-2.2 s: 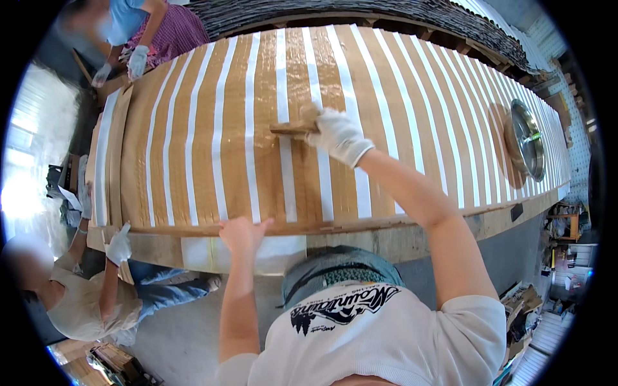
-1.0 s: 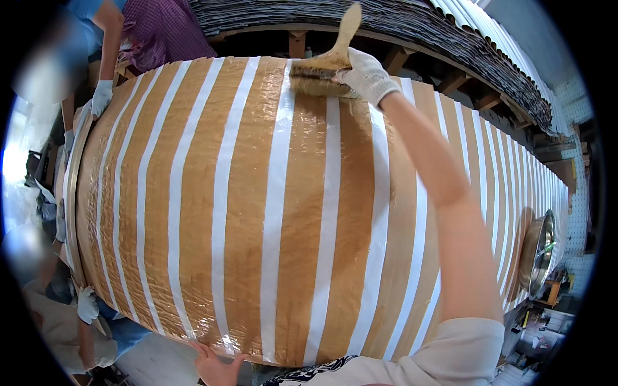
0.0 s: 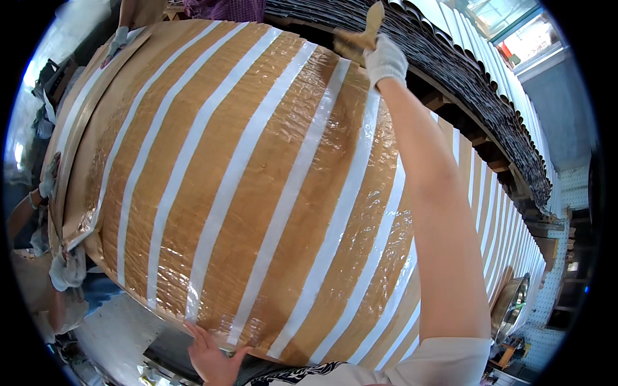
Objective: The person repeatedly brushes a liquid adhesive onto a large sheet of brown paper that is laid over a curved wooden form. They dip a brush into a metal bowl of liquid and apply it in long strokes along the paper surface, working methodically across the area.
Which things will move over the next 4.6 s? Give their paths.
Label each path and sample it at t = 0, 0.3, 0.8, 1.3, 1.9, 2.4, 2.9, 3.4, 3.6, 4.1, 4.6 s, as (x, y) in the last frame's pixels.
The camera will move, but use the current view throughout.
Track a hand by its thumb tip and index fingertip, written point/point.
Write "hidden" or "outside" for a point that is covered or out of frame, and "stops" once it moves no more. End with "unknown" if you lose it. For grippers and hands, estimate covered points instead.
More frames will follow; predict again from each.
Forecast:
wide wooden-handled paste brush: (357, 42) (313, 32) (388, 76) (313, 44) (253, 128) (414, 178) (465, 276) (437, 317) (392, 323) (307, 345) (334, 381)
left hand: (250, 348)/(194, 321) (249, 341)/(196, 316) (252, 339)/(196, 315) (256, 341)/(201, 317) (248, 339)/(193, 313) (245, 326)/(190, 302) (244, 319)/(193, 295) (214, 327)/(198, 308) (202, 320)/(189, 305) (202, 315)/(195, 299) (216, 336)/(216, 330)
right hand: (365, 49)/(378, 42) (312, 24)/(323, 29) (384, 75)/(392, 74) (305, 47)/(322, 48) (260, 123)/(282, 116) (411, 188)/(417, 185) (467, 276)/(471, 269) (436, 331)/(450, 313) (389, 342)/(408, 320) (318, 354)/(325, 343) outside/(340, 378)

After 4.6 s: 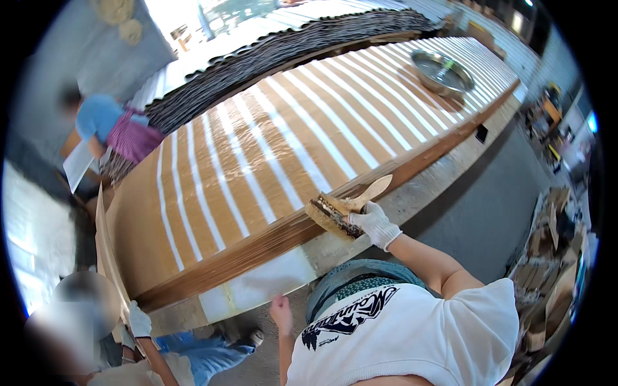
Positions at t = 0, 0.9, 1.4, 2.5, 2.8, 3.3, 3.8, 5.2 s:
wide wooden-handled paste brush: (338, 211) (483, 273) (495, 243) (458, 83) (454, 86) (456, 78) (455, 75) (364, 114)
left hand: (286, 297)/(284, 294) (413, 271)/(409, 272) (446, 224)/(440, 224) (447, 164)/(449, 167) (460, 170)/(463, 174) (458, 201)/(459, 206) (470, 295)/(467, 297) (376, 256)/(366, 254)
right hand: (346, 217)/(345, 209) (483, 275)/(483, 274) (497, 244)/(498, 243) (463, 82)/(462, 81) (460, 85)/(458, 85) (459, 75)/(455, 71) (450, 62)/(446, 60) (366, 101)/(363, 103)

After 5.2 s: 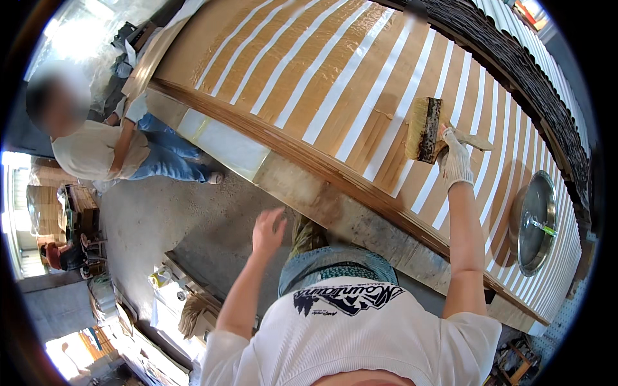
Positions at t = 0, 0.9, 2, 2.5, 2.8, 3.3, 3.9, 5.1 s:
wide wooden-handled paste brush: (432, 131) (387, 52) (357, 104) (349, 90) (345, 138) (357, 162) (402, 102) (384, 158)
left hand: (284, 223)/(283, 212) (284, 168)/(301, 153) (281, 169)/(301, 151) (282, 165)/(302, 145) (281, 163)/(302, 145) (282, 162)/(301, 142) (308, 183)/(333, 165) (306, 177)/(333, 160)
right hand: (446, 126)/(445, 124) (394, 59)/(404, 53) (369, 105)/(367, 96) (355, 99)/(355, 89) (351, 145)/(347, 135) (368, 162)/(369, 149) (409, 112)/(418, 104) (394, 158)/(395, 149)

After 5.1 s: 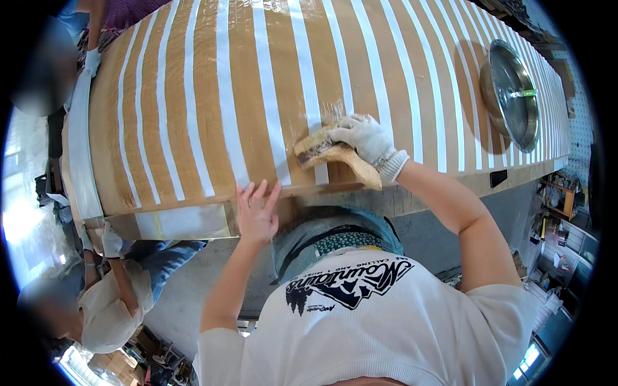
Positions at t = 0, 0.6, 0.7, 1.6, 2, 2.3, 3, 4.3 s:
wide wooden-handled paste brush: (326, 151) (325, 177) (330, 159) (314, 24) outside outside outside (267, 139)
left hand: (270, 213)/(280, 185) (269, 210)/(280, 184) (272, 212)/(280, 185) (276, 187)/(227, 191) (278, 201)/(230, 205) (275, 199)/(232, 199) (284, 196)/(235, 203) (278, 183)/(234, 187)
right hand: (336, 143)/(331, 132) (342, 171)/(338, 165) (345, 156)/(345, 153) (323, 31)/(334, 15) outside outside outside (274, 132)/(267, 120)

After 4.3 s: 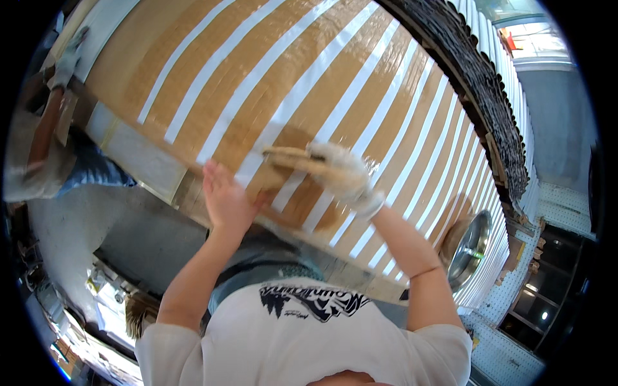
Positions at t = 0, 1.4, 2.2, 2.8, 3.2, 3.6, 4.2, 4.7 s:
wide wooden-handled paste brush: (299, 161) (323, 212) (408, 86) (391, 28) (433, 55) (369, 19) (353, 15) (428, 162)
left hand: (261, 195)/(220, 167) (237, 176)/(200, 148) (239, 197)/(203, 166) (217, 203)/(186, 176) (229, 201)/(190, 178) (226, 198)/(192, 167) (231, 194)/(198, 164) (232, 189)/(199, 159)
right hand: (311, 162)/(312, 145) (324, 222)/(329, 209) (408, 84)/(408, 83) (404, 20)/(398, 25) (437, 49)/(435, 60) (372, 15)/(373, 22) (349, 15)/(354, 25) (441, 156)/(438, 166)

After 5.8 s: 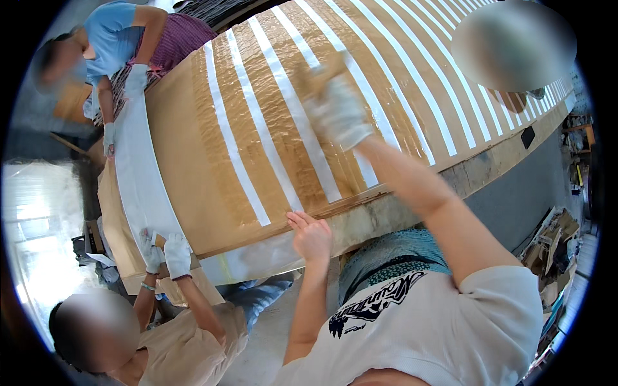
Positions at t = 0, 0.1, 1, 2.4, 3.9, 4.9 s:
wide wooden-handled paste brush: (314, 85) (263, 129) (289, 148) (432, 117) (329, 136) (505, 180)
left hand: (317, 220)/(295, 213) (314, 222)/(292, 214) (307, 232)/(292, 215) (305, 242)/(297, 220) (332, 228)/(336, 202) (427, 209)/(435, 196)
right hand: (309, 97)/(322, 88) (259, 142)/(272, 124) (294, 168)/(298, 152) (430, 122)/(436, 110) (337, 141)/(342, 129) (513, 183)/(507, 181)

